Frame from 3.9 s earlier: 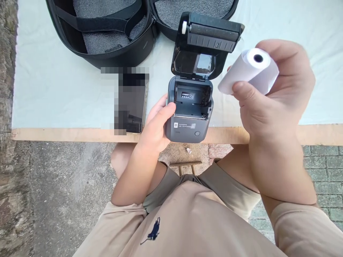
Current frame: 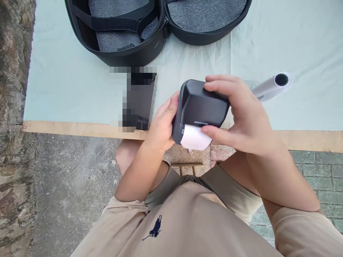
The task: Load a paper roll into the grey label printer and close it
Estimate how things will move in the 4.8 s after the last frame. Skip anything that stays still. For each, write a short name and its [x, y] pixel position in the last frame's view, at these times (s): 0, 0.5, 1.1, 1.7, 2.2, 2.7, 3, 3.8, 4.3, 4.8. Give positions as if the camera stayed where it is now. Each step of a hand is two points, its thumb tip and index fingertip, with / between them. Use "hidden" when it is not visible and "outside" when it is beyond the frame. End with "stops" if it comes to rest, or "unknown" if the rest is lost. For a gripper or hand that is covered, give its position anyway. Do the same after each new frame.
grey label printer: [200, 113] [198, 110] [198, 110] [196, 109] [197, 109] [197, 109] [198, 110] [193, 107] [194, 106] [199, 108]
thick white paper roll with narrow core: [196, 137] [199, 108] [237, 91] [229, 86] [232, 91] stops
thin white paper roll with wide black core: [271, 87] [271, 87] [271, 87] [271, 87] [271, 87] [290, 62] [213, 94] [192, 104] [196, 107] [198, 111]
left hand: [180, 94]/[190, 98] [184, 95]/[194, 96] [182, 94]/[193, 89] [179, 94]/[192, 89] [180, 90]/[194, 89] [176, 88]/[194, 92] [184, 92]/[194, 86] [180, 94]/[188, 90] [196, 108]/[190, 91] [198, 121]/[190, 92]
right hand: [200, 130]/[201, 90] [245, 70]/[243, 80] [233, 106]/[235, 78] [218, 100]/[230, 76] [249, 94]/[275, 57] [274, 81]/[308, 27] [216, 102]/[205, 82] [196, 116]/[192, 119] [208, 116]/[204, 109] [243, 75]/[237, 29]

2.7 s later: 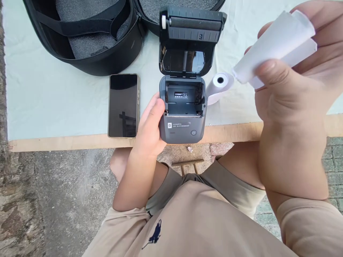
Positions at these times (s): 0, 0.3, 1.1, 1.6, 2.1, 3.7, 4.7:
thin white paper roll with wide black core: [273, 49] [193, 93] [175, 106] [180, 108] [184, 112] [184, 132] [186, 110]
left hand: [156, 91]/[178, 92] [164, 94]/[176, 86] [158, 98]/[170, 91] [178, 110]/[172, 92] [183, 124]/[173, 92] [145, 93]/[175, 90] [165, 103]/[179, 94]
right hand: [258, 72]/[290, 6] [199, 102]/[178, 83] [180, 119]/[176, 123] [193, 117]/[187, 110] [220, 70]/[204, 16] [190, 123]/[186, 100] [203, 104]/[196, 97]

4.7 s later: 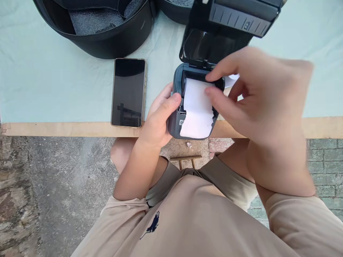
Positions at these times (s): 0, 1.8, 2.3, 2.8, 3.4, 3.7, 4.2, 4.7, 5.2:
thick white paper roll with narrow core: [232, 80] [232, 80] [228, 76] [219, 89] [201, 94] [191, 97] [193, 96] [194, 99] [198, 105]
thin white paper roll with wide black core: [198, 99] [282, 61] stops
left hand: [178, 90]/[192, 82] [177, 86]/[189, 92] [176, 85]/[190, 87] [179, 86]/[192, 81] [183, 86]/[192, 86] [175, 85]/[186, 84] [187, 101]/[184, 82] [191, 104]/[185, 82] [196, 114]/[189, 87]
right hand: [216, 93]/[210, 85] [260, 75]/[277, 37] [215, 89]/[221, 72] [213, 103]/[218, 66] [205, 91]/[196, 93] [197, 110]/[197, 109] [199, 110]/[205, 77] [200, 112]/[209, 67] [236, 63]/[227, 23]

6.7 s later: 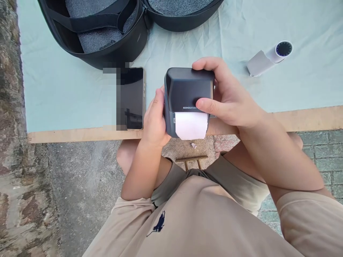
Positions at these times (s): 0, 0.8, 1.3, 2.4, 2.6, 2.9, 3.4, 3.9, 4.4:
thick white paper roll with narrow core: [191, 125] [186, 127] [190, 101] [273, 68] [247, 70] [226, 82] [220, 89] stops
thin white paper roll with wide black core: [272, 57] [272, 57] [272, 57] [272, 57] [272, 57] [272, 57] [268, 56] [285, 41] hidden
left hand: [155, 85]/[184, 83] [163, 90]/[176, 92] [163, 84]/[186, 82] [163, 84]/[183, 87] [158, 83]/[183, 82] [160, 84]/[182, 80] [163, 85]/[181, 77] [157, 85]/[180, 78] [167, 84]/[182, 80]
right hand: [195, 104]/[192, 72] [194, 125]/[190, 73] [208, 58]/[216, 48] [261, 68]/[237, 59] [241, 67]/[239, 61] [212, 95]/[218, 77] [251, 74]/[274, 31] [267, 64]/[289, 10] [215, 84]/[211, 30]

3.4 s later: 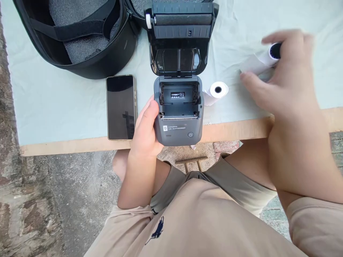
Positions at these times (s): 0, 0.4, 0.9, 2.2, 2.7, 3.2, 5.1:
thin white paper roll with wide black core: [264, 60] [282, 46] hidden [169, 118] [171, 120] [176, 122] [193, 156]
left hand: [153, 96]/[172, 87] [147, 96]/[171, 87] [156, 96]/[173, 90] [178, 118]/[167, 86] [177, 116]/[166, 83] [178, 124]/[166, 81] [172, 104]/[182, 92]
right hand: [246, 78]/[269, 33] [263, 69]/[285, 11] [204, 100]/[193, 46] [189, 115]/[187, 111] [188, 119]/[188, 112] unknown

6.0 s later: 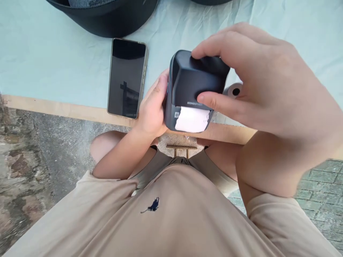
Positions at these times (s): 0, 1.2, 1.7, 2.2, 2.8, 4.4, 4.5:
grey label printer: [194, 91] [195, 93] [192, 96] [193, 95] [193, 93] [189, 94] [187, 97]
thin white paper roll with wide black core: [192, 119] [197, 89] [195, 98] outside [291, 69] hidden hidden
left hand: [170, 68]/[191, 74] [177, 71]/[195, 65] [180, 83]/[193, 77] [171, 75]/[191, 72] [174, 71]/[194, 69] [166, 74]/[187, 73] [170, 76]/[188, 72]
right hand: [204, 90]/[194, 65] [213, 81]/[205, 75] [201, 93]/[201, 92] unknown

